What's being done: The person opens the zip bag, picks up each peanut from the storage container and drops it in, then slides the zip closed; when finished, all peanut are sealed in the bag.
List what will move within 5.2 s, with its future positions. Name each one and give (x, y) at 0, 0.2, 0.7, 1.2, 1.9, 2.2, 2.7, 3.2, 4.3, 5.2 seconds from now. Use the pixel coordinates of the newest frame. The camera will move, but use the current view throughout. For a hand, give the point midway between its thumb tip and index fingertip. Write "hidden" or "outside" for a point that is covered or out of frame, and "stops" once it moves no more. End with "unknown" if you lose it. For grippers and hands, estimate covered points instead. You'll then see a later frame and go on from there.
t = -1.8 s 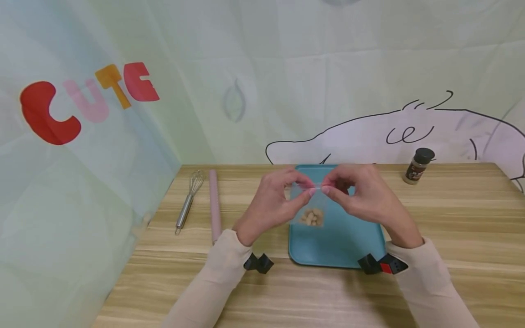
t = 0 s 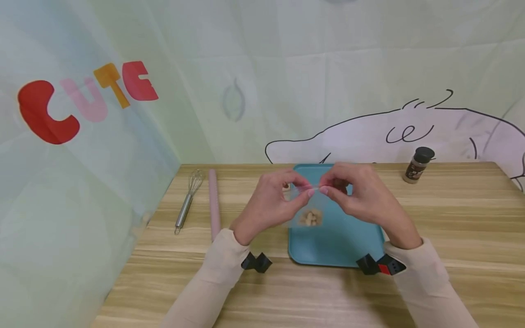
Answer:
clear zip bag with peanuts: (308, 206) (308, 205) (307, 207) (309, 211) (308, 208) (311, 211) (317, 206) (321, 204) (324, 201) (314, 199)
left hand: (302, 192) (301, 192) (300, 193) (302, 195) (300, 194) (301, 195) (299, 193) (296, 191) (293, 188) (283, 186)
right hand: (310, 191) (310, 191) (310, 192) (311, 195) (310, 194) (314, 194) (324, 189) (331, 187) (338, 185) (326, 182)

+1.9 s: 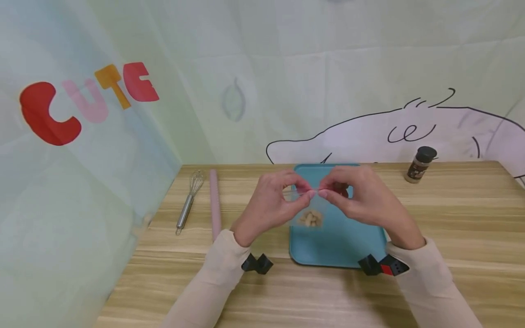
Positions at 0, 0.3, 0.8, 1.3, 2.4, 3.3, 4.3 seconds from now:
clear zip bag with peanuts: (309, 208) (311, 211) (318, 206) (322, 204) (325, 201) (315, 199) (265, 212)
left hand: (301, 194) (302, 195) (300, 193) (297, 191) (293, 188) (283, 186) (238, 193)
right hand: (310, 194) (315, 194) (325, 189) (332, 187) (339, 185) (327, 182) (273, 191)

